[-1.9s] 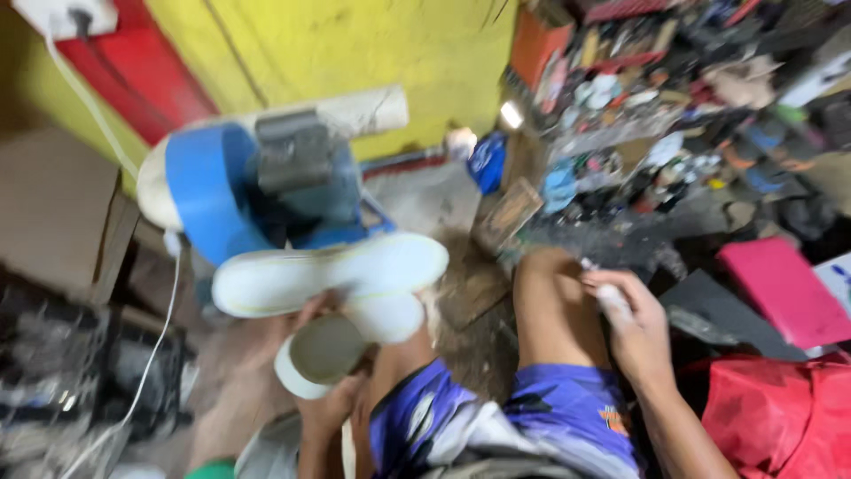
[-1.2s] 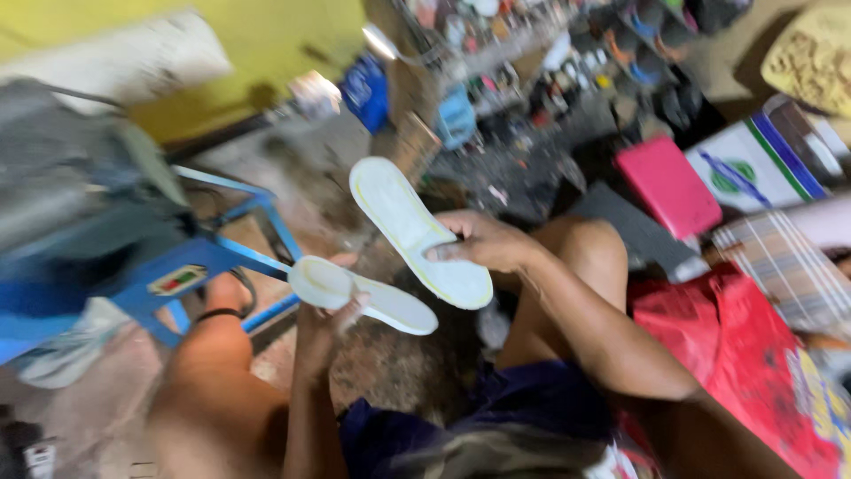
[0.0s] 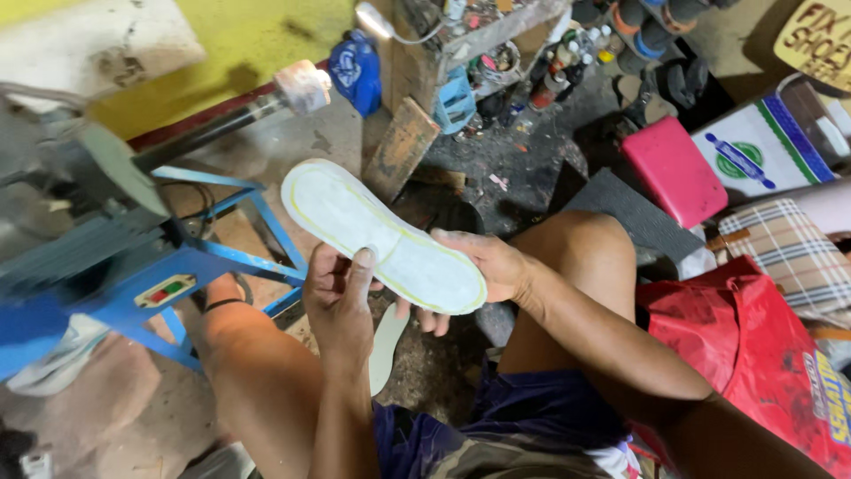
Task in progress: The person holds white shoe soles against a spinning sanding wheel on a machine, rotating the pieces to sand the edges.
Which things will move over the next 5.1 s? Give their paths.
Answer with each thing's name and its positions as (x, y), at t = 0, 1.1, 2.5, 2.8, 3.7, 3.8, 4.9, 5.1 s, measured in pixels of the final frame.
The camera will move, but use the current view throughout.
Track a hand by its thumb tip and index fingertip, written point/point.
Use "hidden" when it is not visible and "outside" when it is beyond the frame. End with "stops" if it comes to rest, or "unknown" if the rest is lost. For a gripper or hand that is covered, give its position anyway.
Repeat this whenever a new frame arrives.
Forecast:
thick white shoe sole with yellow outline: (382, 241) (355, 257) (399, 259) (396, 260) (396, 258) (393, 255) (364, 162) (357, 156)
left hand: (367, 247)/(364, 238) (288, 275)/(288, 268) (222, 287)/(244, 292) (206, 288)/(222, 286) (202, 286)/(222, 290) (204, 285)/(216, 279) (338, 146)/(371, 162) (332, 140)/(363, 150)
right hand: (437, 224)/(390, 277) (401, 262)/(376, 285) (432, 237)/(387, 266) (441, 236)/(380, 270) (439, 236)/(382, 276) (440, 230)/(381, 273) (374, 156)/(357, 178) (367, 152)/(351, 171)

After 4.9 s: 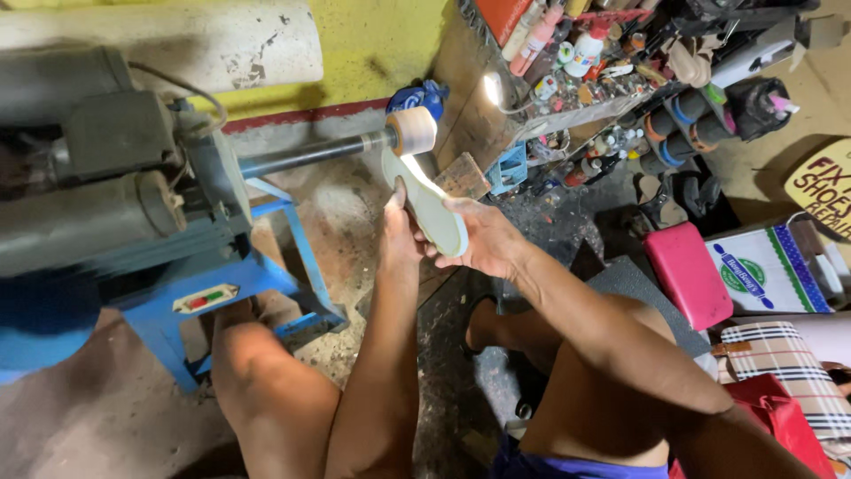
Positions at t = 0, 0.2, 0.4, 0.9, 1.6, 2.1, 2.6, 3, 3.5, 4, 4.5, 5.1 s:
thick white shoe sole with yellow outline: (424, 200) (418, 193) (419, 189) (414, 182) (423, 188) (421, 192) (424, 199) (424, 206) (426, 218) (441, 229) (429, 248) (427, 258)
left hand: (394, 179)/(423, 201) (389, 172)/(417, 188) (390, 167)/(418, 179) (380, 152)/(406, 166) (385, 157)/(411, 166) (388, 164)/(413, 170) (393, 171)/(415, 174) (396, 180)/(418, 183) (400, 189)/(417, 184) (412, 210)/(408, 204) (411, 232)/(397, 219) (396, 233)/(396, 228)
right hand: (450, 198)/(422, 214) (444, 192)/(416, 206) (440, 179)/(414, 196) (427, 164)/(404, 179) (438, 175)/(413, 186) (442, 191)/(417, 201) (446, 208)/(421, 210) (449, 223)/(420, 215) (453, 241)/(424, 227) (475, 242)/(434, 244) (469, 250)/(429, 269) (472, 261)/(426, 273)

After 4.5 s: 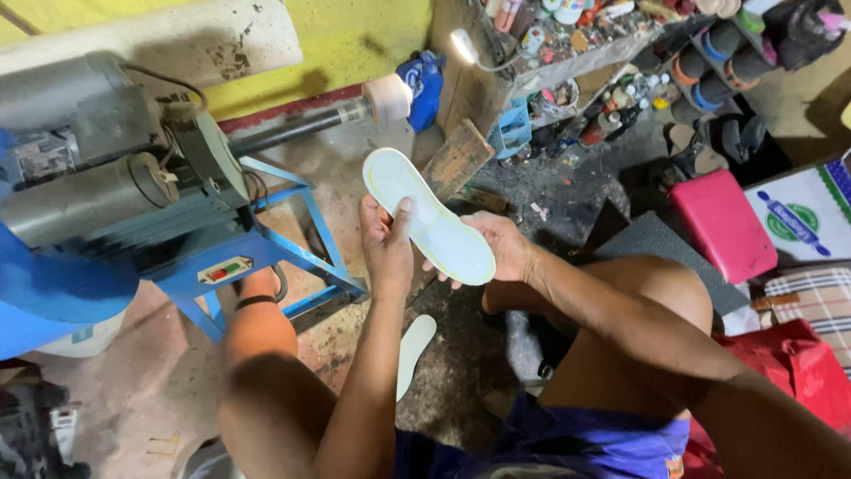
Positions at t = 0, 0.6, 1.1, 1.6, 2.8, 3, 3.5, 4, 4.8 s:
thick white shoe sole with yellow outline: (427, 218) (426, 228) (415, 179) (414, 169) (414, 169) (415, 171) (417, 166) stops
left hand: (407, 204)/(394, 193) (395, 207)/(396, 203) (392, 163)/(415, 165) (391, 144)/(406, 147) (384, 138)/(403, 146) (387, 143)/(405, 147) (387, 141)/(407, 144) (386, 139)/(402, 147) (384, 140)/(395, 136)
right hand: (467, 218)/(429, 239) (467, 227)/(425, 243) (431, 178)/(419, 192) (418, 152)/(409, 177) (417, 150)/(408, 166) (420, 160)/(410, 171) (428, 161)/(412, 169) (415, 147)/(405, 164) (419, 144)/(405, 157)

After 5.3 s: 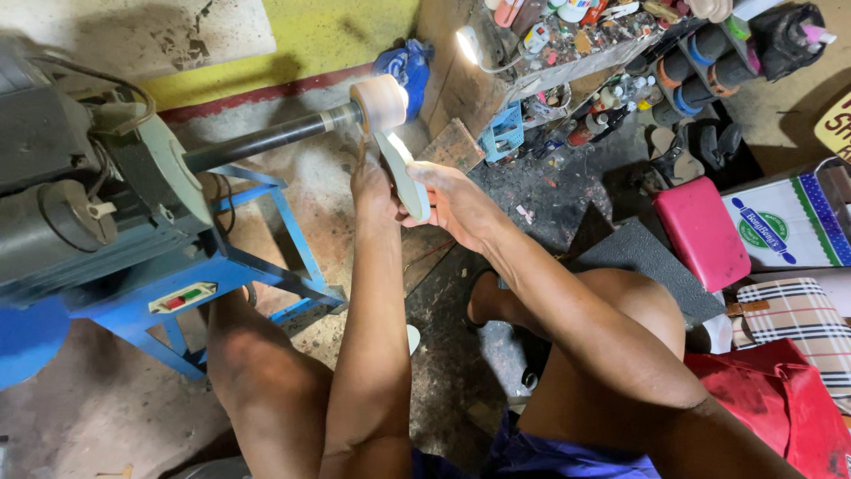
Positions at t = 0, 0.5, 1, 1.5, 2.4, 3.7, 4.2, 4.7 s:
thick white shoe sole with yellow outline: (400, 170) (404, 179) (409, 189) (410, 220) (402, 200) (393, 182) (397, 190) (400, 198)
left hand: (370, 134)/(387, 138) (376, 146)/(388, 139) (381, 160)/(381, 144) (378, 176)/(353, 158) (362, 152)/(387, 149) (346, 123)/(371, 127) (356, 127)/(378, 128) (360, 136)/(373, 124)
right hand: (415, 168)/(394, 176) (422, 190)/(399, 186) (437, 214)/(411, 203) (468, 231)/(419, 246) (414, 198)/(397, 214) (394, 152)/(380, 177) (406, 181)/(390, 190) (411, 200)/(393, 196)

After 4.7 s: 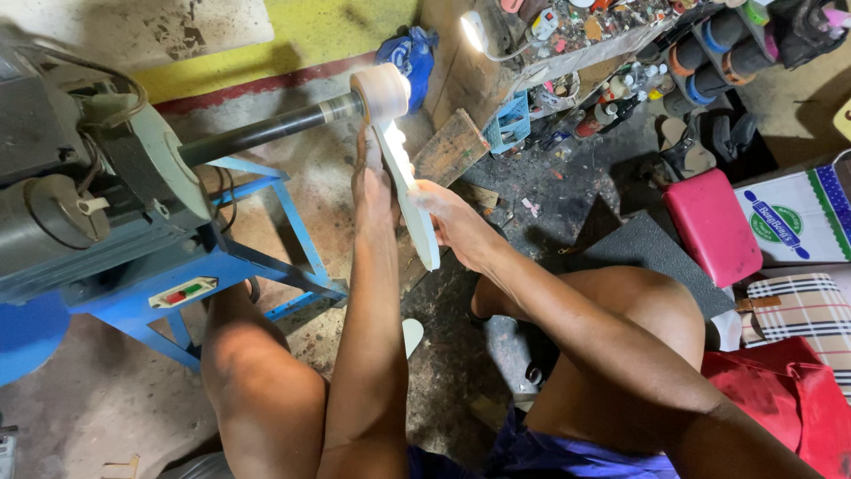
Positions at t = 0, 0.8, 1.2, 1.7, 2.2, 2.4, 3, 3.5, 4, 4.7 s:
thick white shoe sole with yellow outline: (407, 194) (409, 203) (408, 206) (410, 225) (410, 244) (409, 254) (403, 267) (398, 254) (405, 193) (399, 167)
left hand: (366, 132)/(379, 120) (372, 144)/(376, 121) (372, 146)/(373, 123) (374, 168)/(394, 160) (381, 197)/(365, 188) (383, 210)/(360, 194) (357, 205)/(345, 199) (338, 191)/(346, 188) (376, 163)/(399, 161) (364, 121)/(382, 117)
right hand: (418, 196)/(400, 192) (416, 221)/(399, 205) (417, 231)/(401, 205) (423, 229)/(404, 221) (434, 234)/(385, 255) (433, 245)/(380, 269) (427, 236)/(378, 268) (422, 228)/(377, 253) (420, 188)/(403, 194) (407, 152)/(396, 157)

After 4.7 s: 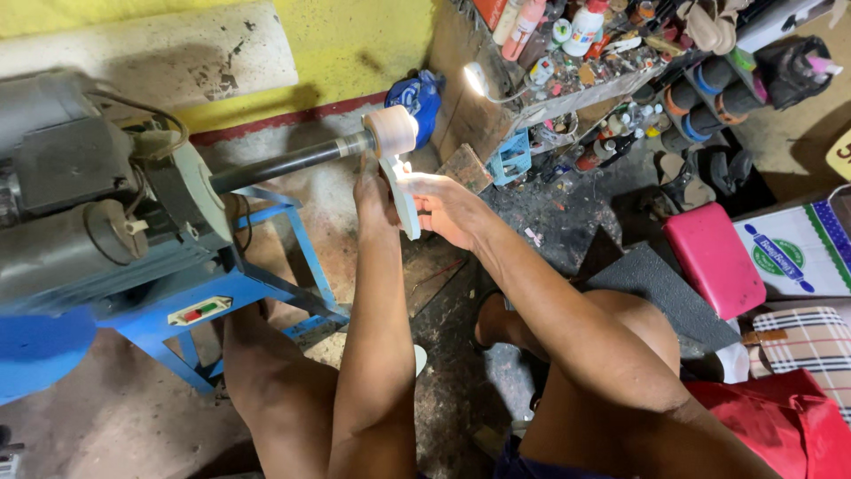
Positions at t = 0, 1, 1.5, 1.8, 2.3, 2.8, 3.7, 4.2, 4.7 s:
thick white shoe sole with yellow outline: (400, 193) (402, 195) (403, 201) (405, 208) (407, 216) (409, 224) (402, 238) (409, 234) (406, 231)
left hand: (367, 149)/(384, 146) (370, 151)/(374, 139) (375, 160)/(371, 146) (375, 164)/(375, 150) (376, 172)/(377, 157) (380, 181)/(377, 163) (402, 197)/(382, 173) (396, 180)/(378, 173) (394, 175)/(374, 169)
right hand: (408, 180)/(397, 184) (411, 186)/(394, 184) (415, 204)/(394, 195) (418, 219)/(396, 202) (424, 242)/(400, 212) (429, 265)/(404, 225) (416, 189)/(398, 187) (404, 168)/(396, 183) (396, 165)/(390, 178)

